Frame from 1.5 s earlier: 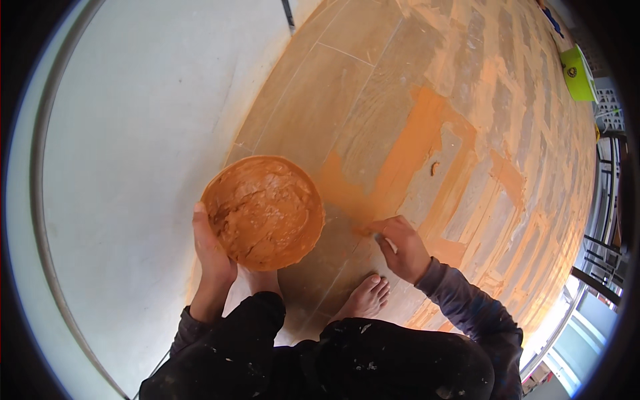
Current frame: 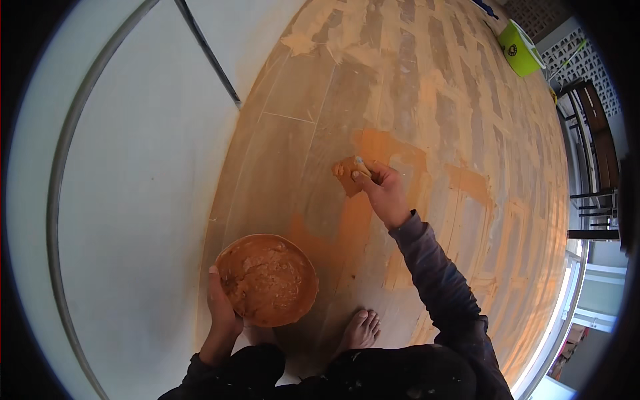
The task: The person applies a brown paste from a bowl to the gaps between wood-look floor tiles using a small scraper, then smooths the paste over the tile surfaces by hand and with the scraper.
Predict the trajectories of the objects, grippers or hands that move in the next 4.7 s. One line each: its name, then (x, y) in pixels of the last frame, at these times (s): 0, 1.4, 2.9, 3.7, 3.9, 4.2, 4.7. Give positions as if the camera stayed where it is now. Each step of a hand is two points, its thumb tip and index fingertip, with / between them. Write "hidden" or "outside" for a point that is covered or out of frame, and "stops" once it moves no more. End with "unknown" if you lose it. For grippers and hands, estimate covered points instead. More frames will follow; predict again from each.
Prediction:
bowl of orange-brown paste: (266, 280) (241, 286) (238, 296) (236, 301) stops
small paste-covered scraper: (350, 174) (278, 226) (305, 167) (342, 78) (338, 86) (315, 169) (302, 189)
left hand: (209, 267)/(231, 257) (220, 280)/(201, 263) (184, 308)/(201, 288) (179, 305)/(201, 287) (181, 303)/(205, 287) (178, 307)/(200, 293) (179, 302)/(206, 288)
right hand: (357, 175)/(353, 172) (284, 246)/(277, 232) (315, 178)/(307, 167) (345, 80)/(344, 75) (344, 92)/(342, 90) (332, 177)/(322, 167) (324, 207)/(305, 188)

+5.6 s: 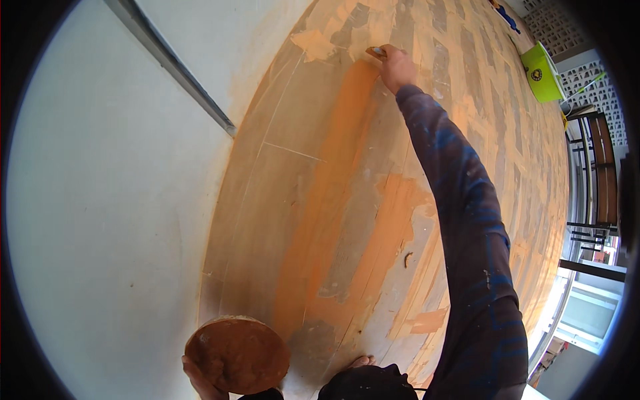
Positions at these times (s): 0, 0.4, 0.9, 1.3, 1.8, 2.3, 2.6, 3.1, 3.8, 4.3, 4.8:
bowl of orange-brown paste: (237, 355) (237, 354) (243, 331) (220, 362) (220, 362) (236, 336) (246, 342) (242, 358) (243, 368) (242, 374) (252, 381)
small paste-covered scraper: (376, 53) (300, 280) (419, 67) (425, 62) (405, 85) (381, 79) (347, 204) (396, 88) (272, 139) (276, 151) (341, 154)
left hand: (188, 356)/(202, 339) (185, 354)/(197, 337) (173, 333)/(196, 305) (195, 371)/(175, 355) (217, 369)/(203, 352) (228, 353)/(220, 335) (210, 338)/(208, 317) (196, 347)/(204, 324) (181, 375)/(207, 345) (181, 379)/(205, 356) (188, 387)/(213, 362)
right hand: (380, 56)/(379, 54) (323, 280)/(304, 260) (426, 68)/(427, 62) (429, 62)/(427, 57) (415, 91)/(410, 85) (390, 88)/(385, 83) (363, 219)/(351, 201) (408, 100)/(403, 91) (293, 148)/(276, 133) (301, 154)/(280, 148) (363, 162)/(339, 156)

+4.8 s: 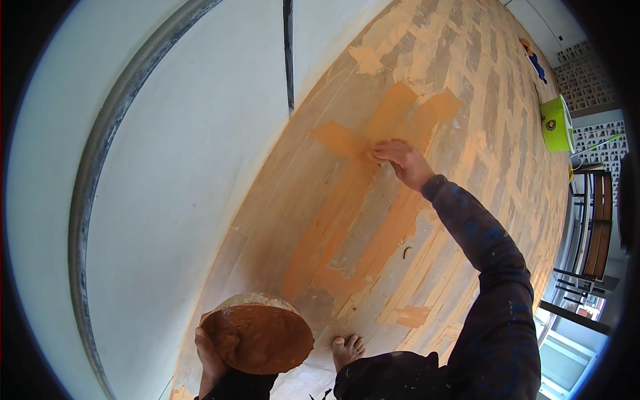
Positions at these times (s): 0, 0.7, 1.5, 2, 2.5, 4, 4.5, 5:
bowl of orange-brown paste: (256, 334) (258, 328) (249, 327) (247, 325) (251, 324) (281, 268) (244, 295) (244, 289)
small paste-covered scraper: (376, 154) (314, 137) (278, 198) (283, 184) (298, 228) (288, 340) (315, 227) (331, 242)
left hand: (192, 329)/(220, 311) (194, 321)/(221, 304) (184, 322)/(212, 303) (183, 322)/(211, 303) (185, 321)/(215, 300) (223, 261)/(244, 253) (192, 295)/(209, 281) (187, 289)/(204, 272)
right hand: (392, 164)/(374, 155) (337, 143)/(319, 136) (290, 211)/(281, 199) (298, 192)/(290, 180) (315, 223)/(303, 215) (309, 336)/(295, 333) (326, 247)/(316, 231) (340, 259)/(335, 240)

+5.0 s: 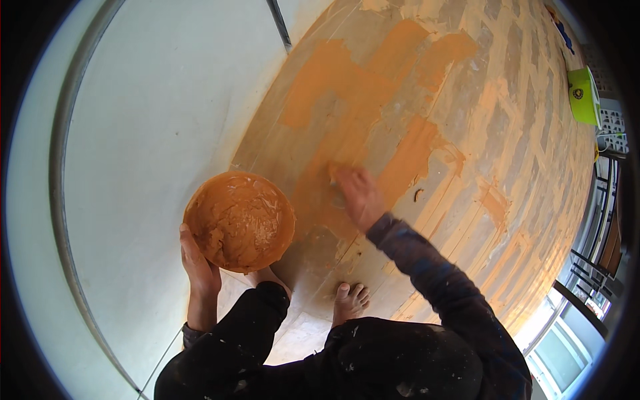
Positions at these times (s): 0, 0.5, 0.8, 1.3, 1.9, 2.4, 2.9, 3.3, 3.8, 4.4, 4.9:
bowl of orange-brown paste: (239, 222) (259, 208) (273, 197) (275, 202) (266, 236) (263, 239) (261, 238) (258, 238) (261, 242) (255, 249) (240, 261)
small paste-covered scraper: (335, 174) (333, 197) (281, 221) (299, 223) outside outside (314, 67) (314, 65) (329, 29) (314, 57) (290, 99)
left hand: (180, 223)/(201, 206) (200, 202)/(224, 190) (216, 190)/(236, 177) (216, 190)/(241, 178) (213, 217)/(233, 215) (208, 218)/(230, 218) (202, 220)/(226, 219) (200, 223)/(224, 223) (202, 223)/(228, 223) (196, 240)/(221, 233) (183, 265)/(208, 246)
right hand: (345, 194)/(339, 172) (334, 208)/(335, 194) (298, 226)/(288, 210) (312, 214)/(299, 204) (373, 3)/(372, 1) outside (331, 73)/(321, 62) (325, 73)/(320, 59) (341, 36)/(334, 29) (323, 72)/(317, 58) (295, 122)/(288, 107)

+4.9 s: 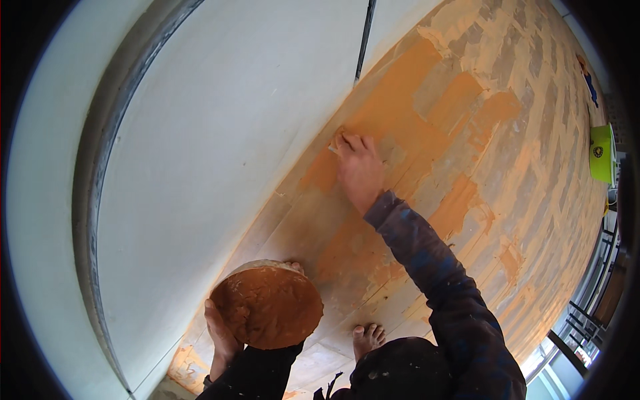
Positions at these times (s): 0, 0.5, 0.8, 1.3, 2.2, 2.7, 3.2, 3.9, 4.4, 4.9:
bowl of orange-brown paste: (266, 304) (250, 321) (257, 318) (250, 318) (257, 321) (255, 324) stops
small paste-covered scraper: (337, 141) (352, 126) (282, 235) (328, 175) (299, 180) (305, 174) (294, 180) (295, 184) (321, 163) (271, 230)
left hand: (205, 303)/(231, 282) (190, 329)/(210, 300) (199, 317)/(225, 294) (200, 311)/(225, 292) (206, 313)/(230, 296) (205, 317)/(228, 301) (204, 320)/(227, 306) stops
right hand: (338, 166)/(334, 148) (355, 149)/(346, 129) (297, 238)/(285, 228) (348, 184)/(334, 172) (310, 199)/(300, 186) (325, 184)/(307, 178) (313, 188)/(298, 177) (311, 185)/(303, 184) (336, 167)/(327, 160) (291, 231)/(281, 220)

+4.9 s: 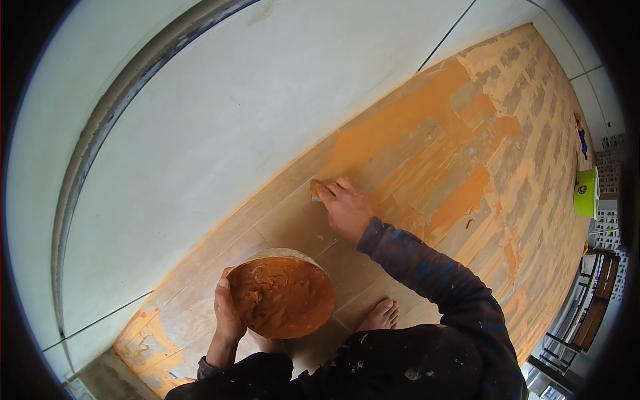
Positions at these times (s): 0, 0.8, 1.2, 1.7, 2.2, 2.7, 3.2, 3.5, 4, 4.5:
bowl of orange-brown paste: (280, 294) (280, 291) (272, 291) (268, 288) (267, 287) (272, 284) (272, 284) (266, 288) (269, 290) (272, 287)
small paste-covered scraper: (316, 189) (353, 150) (325, 184) (348, 161) (292, 214) (357, 175) (450, 109) (328, 199) (316, 210) (344, 160)
left hand: (218, 276)/(249, 269) (213, 279)/(242, 261) (205, 294)/(229, 269) (207, 292)/(230, 268) (208, 287)/(231, 264) (211, 286)/(233, 263) (212, 286)/(231, 262) (207, 288)/(228, 265) (208, 297)/(229, 272) (210, 299)/(229, 272)
right hand: (338, 193)/(330, 180) (350, 166)/(348, 152) (337, 191)/(330, 179) (357, 172)/(349, 157) (310, 218)/(300, 202) (366, 188)/(359, 170) (446, 112)/(446, 105) (346, 201)/(339, 185) (329, 206)/(320, 199) (347, 173)/(341, 160)

